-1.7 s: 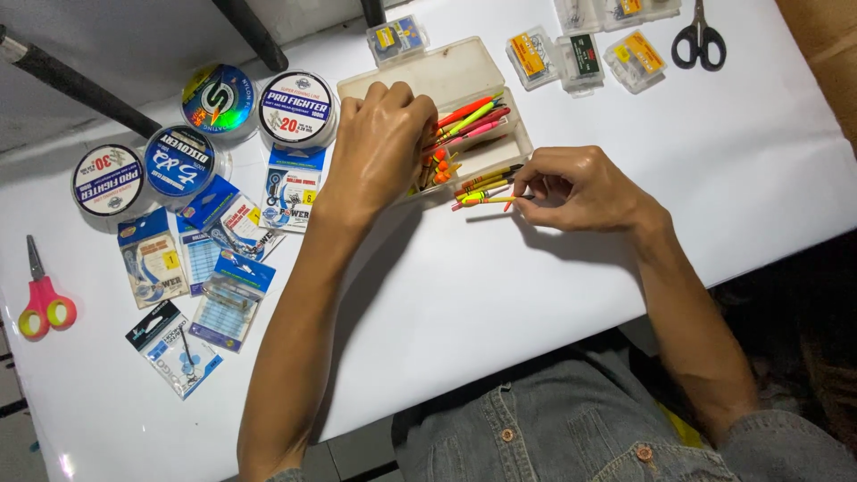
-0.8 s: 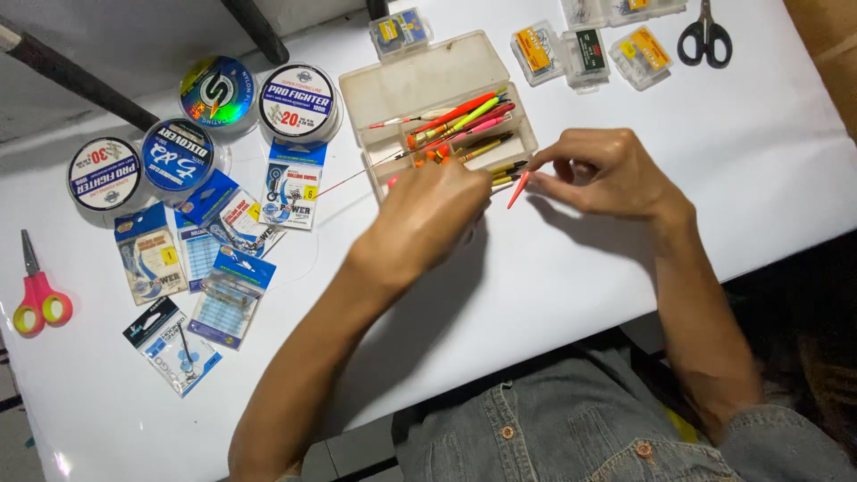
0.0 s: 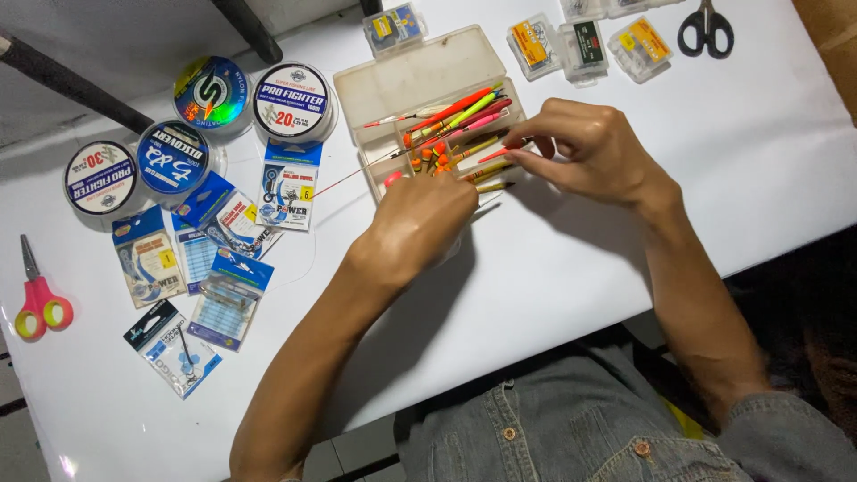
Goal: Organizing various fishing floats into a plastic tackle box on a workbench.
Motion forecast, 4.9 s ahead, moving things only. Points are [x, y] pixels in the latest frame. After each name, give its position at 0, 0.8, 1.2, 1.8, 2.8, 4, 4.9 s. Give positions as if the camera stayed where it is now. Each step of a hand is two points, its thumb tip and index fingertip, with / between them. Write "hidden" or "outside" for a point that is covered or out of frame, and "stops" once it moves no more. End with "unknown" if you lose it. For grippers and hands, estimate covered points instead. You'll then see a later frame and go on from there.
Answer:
thin yellow float: hidden [501, 196] [546, 156] [479, 147] hidden [471, 156] [471, 156]
short coral red float: [497, 154] [480, 146] [480, 146] hidden hidden hidden hidden
left hand: [438, 216]/[451, 220] [459, 191]/[473, 202] [459, 194]/[467, 204] [461, 230]/[466, 223] [448, 146]/[457, 147] [326, 106]/[320, 89] [339, 93]/[343, 67]
right hand: [510, 154]/[505, 138] [505, 200]/[502, 187] [568, 163]/[570, 157] [506, 148]/[495, 129] [532, 132]/[533, 116] [501, 61]/[503, 37] [519, 81]/[514, 107]

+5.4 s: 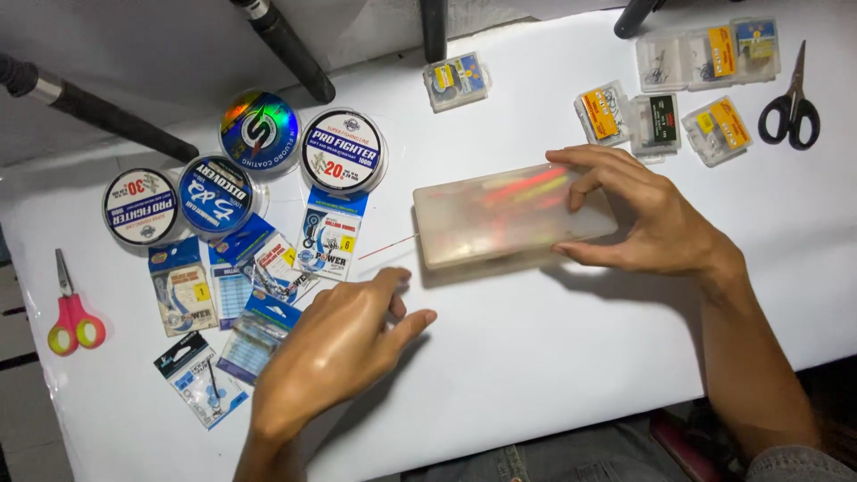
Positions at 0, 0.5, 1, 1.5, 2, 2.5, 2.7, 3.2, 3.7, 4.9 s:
translucent plastic tackle box: [512, 217] [498, 199] [519, 226] [513, 187] [548, 242] [541, 238] [498, 159] [475, 124] [484, 130] [472, 140]
dark green float: hidden hidden hidden hidden hidden hidden hidden hidden [547, 167] [557, 272]
left hand: [429, 322]/[403, 304] [426, 270]/[418, 207] [447, 292]/[432, 216] [452, 296]/[411, 215] [430, 292]/[451, 252] [443, 264]/[446, 252] [429, 265]/[422, 239] [447, 250]/[422, 211] [452, 254]/[431, 227] [433, 246]/[383, 196]
right hand: [559, 252]/[575, 213] [590, 141]/[607, 95] [495, 285]/[477, 210] [499, 266]/[462, 258] [501, 314]/[470, 313] [511, 307]/[463, 311] [487, 297]/[468, 276] [496, 263]/[519, 172] [500, 222]/[538, 176] [529, 282]/[522, 228]

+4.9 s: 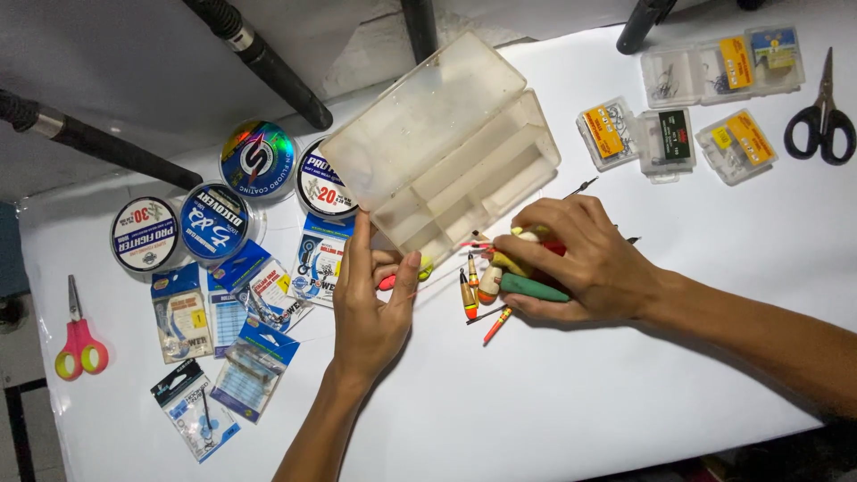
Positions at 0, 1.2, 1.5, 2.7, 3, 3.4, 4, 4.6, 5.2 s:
translucent plastic tackle box: [445, 154] [491, 170] [491, 170] [491, 170] [491, 170] [491, 170] [486, 168] [476, 138] [480, 151]
dark green float: [533, 288] [519, 303] [515, 294] [496, 304] [487, 300] [488, 295] [491, 288] [491, 288] [485, 264]
large yellow and pink float: [525, 254] [521, 290] [519, 284] hidden hidden hidden [510, 272] [510, 272] [508, 295]
small round neon yellow float: [424, 268] [424, 268] [424, 268] [424, 272] [410, 265] [414, 251] [422, 225] stops
small oval pink float: [388, 281] [388, 281] [388, 281] [408, 287] [415, 274] [424, 258] [440, 229] stops
left hand: [410, 259]/[361, 209] [446, 295]/[440, 280] [439, 299]/[430, 269] [417, 292]/[419, 258] [409, 272]/[401, 266] [409, 239]/[392, 246] [416, 196]/[388, 179] [398, 164]/[389, 159] [522, 420]/[514, 428]
right hand: [505, 297]/[496, 242] [489, 320]/[510, 250] [482, 308]/[503, 241] [475, 319]/[470, 262] [460, 315]/[452, 254] [466, 327]/[456, 274] [539, 218]/[543, 133] [535, 196]/[526, 132] [529, 315]/[534, 288]

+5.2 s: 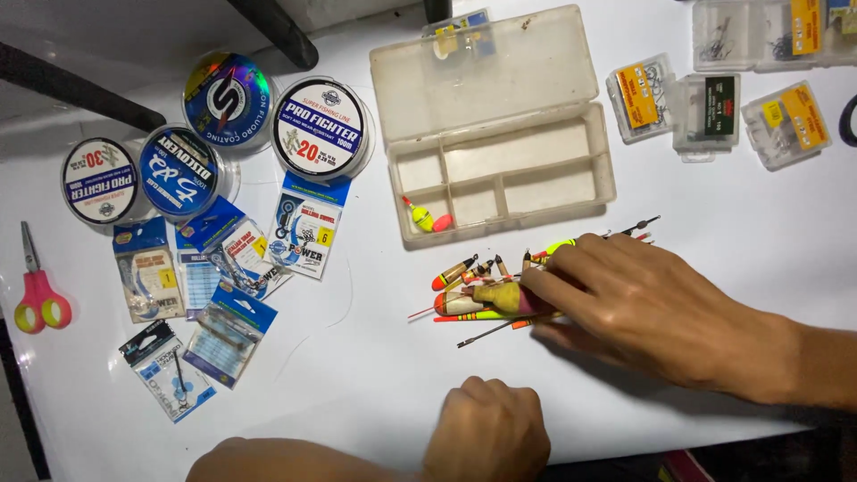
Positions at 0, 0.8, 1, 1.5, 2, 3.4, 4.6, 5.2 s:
dark green float: [492, 280] [486, 243] [506, 162] [523, 169] [537, 167] [495, 181] [516, 175] [516, 175]
large yellow and pink float: [513, 297] [543, 146] [541, 150] [547, 148] stops
cream float with orange cap: [457, 304] [457, 304] [457, 304] [457, 304] [457, 304] [492, 157] stops
slender pink float: [557, 272] [557, 272] [557, 272] [557, 272] [557, 272] [557, 272] hidden [492, 178]
slender white float: [554, 261] [554, 261] [554, 261] [554, 261] [554, 261] [554, 261] hidden [528, 260]
left hand: [515, 414]/[506, 419] [466, 261]/[437, 247] [451, 179]/[459, 164] [473, 171]/[496, 168] [481, 190]/[504, 185] [445, 200]/[458, 172] [490, 280]/[503, 288] [381, 211]/[377, 215]
right hand: [534, 321]/[542, 293] [587, 162]/[561, 131] [592, 160]/[572, 124] [560, 180]/[542, 148] [575, 206]/[590, 170] [517, 171]/[519, 162] [577, 279]/[583, 271] [601, 262]/[584, 259]

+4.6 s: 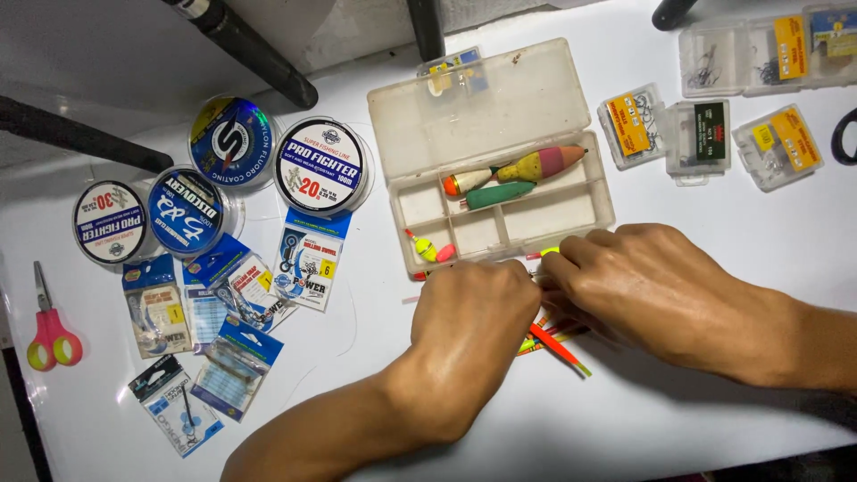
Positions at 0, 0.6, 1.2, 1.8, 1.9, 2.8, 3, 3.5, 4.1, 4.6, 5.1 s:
slender pink float: hidden [481, 197] [533, 193] [533, 193] [533, 193] [533, 193] hidden hidden hidden hidden hidden
slender white float: hidden [525, 275] [530, 246] [498, 190] stops
long orange float: [552, 344] [552, 344] [552, 344] [552, 344] [552, 344] [496, 186] [541, 195] [524, 195] [534, 196] stops
thin yellow float: hidden hidden hidden [557, 283] [557, 283] [607, 218] [588, 220] [544, 223] [552, 225] stops
small wooden float with orange head: hidden hidden hidden hidden hidden [527, 295] [527, 295] [527, 295] [527, 295] [525, 264] [524, 235]
left hand: [489, 296]/[503, 304] [378, 232]/[374, 236] [498, 224]/[499, 221] [426, 208]/[430, 214] [459, 194]/[450, 198] [401, 232]/[414, 217] [471, 201]/[480, 195] [435, 238]/[439, 217] [462, 320]/[480, 321] [435, 238]/[450, 236] [441, 235]/[457, 224]
right hand: [575, 293]/[580, 284] [597, 275]/[580, 273] [567, 257]/[565, 236] [585, 179]/[549, 153] [581, 240]/[584, 224] [634, 229]/[652, 209] [617, 231]/[634, 218] [577, 224]/[555, 199] [628, 284]/[603, 280] [553, 315]/[544, 304] [533, 248]/[513, 231]

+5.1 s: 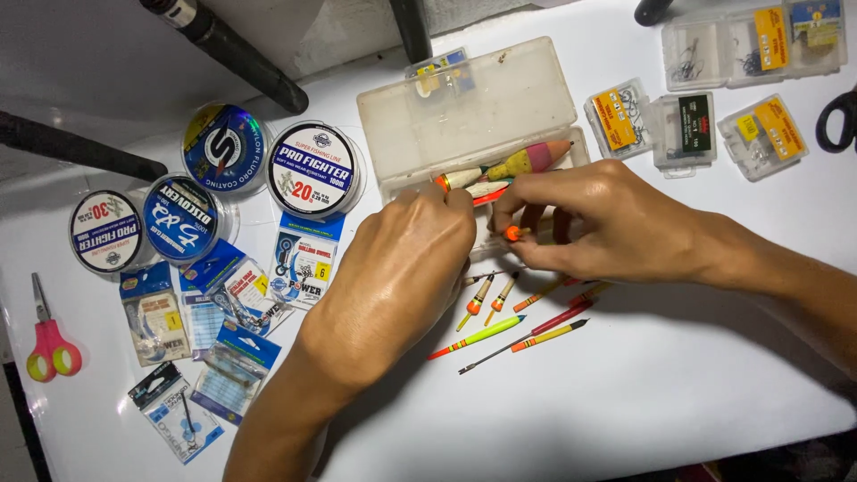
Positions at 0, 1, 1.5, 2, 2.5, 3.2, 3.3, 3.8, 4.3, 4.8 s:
small wooden float with orange head: [514, 233] [471, 217] [471, 217] [471, 217] [471, 217] [471, 217] [471, 217] [471, 217] hidden hidden
small wooden float with orange head: [501, 300] hidden hidden [519, 237] [486, 226] [486, 231] [486, 231] [486, 231] [486, 231] hidden
small wooden float with orange head: hidden hidden hidden hidden [466, 310] [464, 278] [464, 273] [463, 248] stops
small wooden float with orange head: hidden hidden hidden hidden [485, 308] [518, 284] [522, 281] [545, 264] [556, 251] [495, 232]
left hand: [433, 236]/[448, 224] [463, 300]/[464, 299] [458, 293]/[457, 296] [457, 270]/[463, 278] [463, 242]/[455, 233] [467, 321]/[485, 320] [474, 317]/[488, 322] [425, 263]/[437, 245] [451, 247]/[471, 230] [437, 251]/[431, 246]
right hand: [523, 246]/[503, 229] [542, 304]/[526, 299] [576, 308]/[578, 310] [517, 252]/[513, 236] [520, 237]/[500, 210] [542, 301]/[530, 303] [550, 311]/[541, 311] [576, 293]/[542, 278] [566, 269]/[545, 257] [498, 247]/[486, 228]

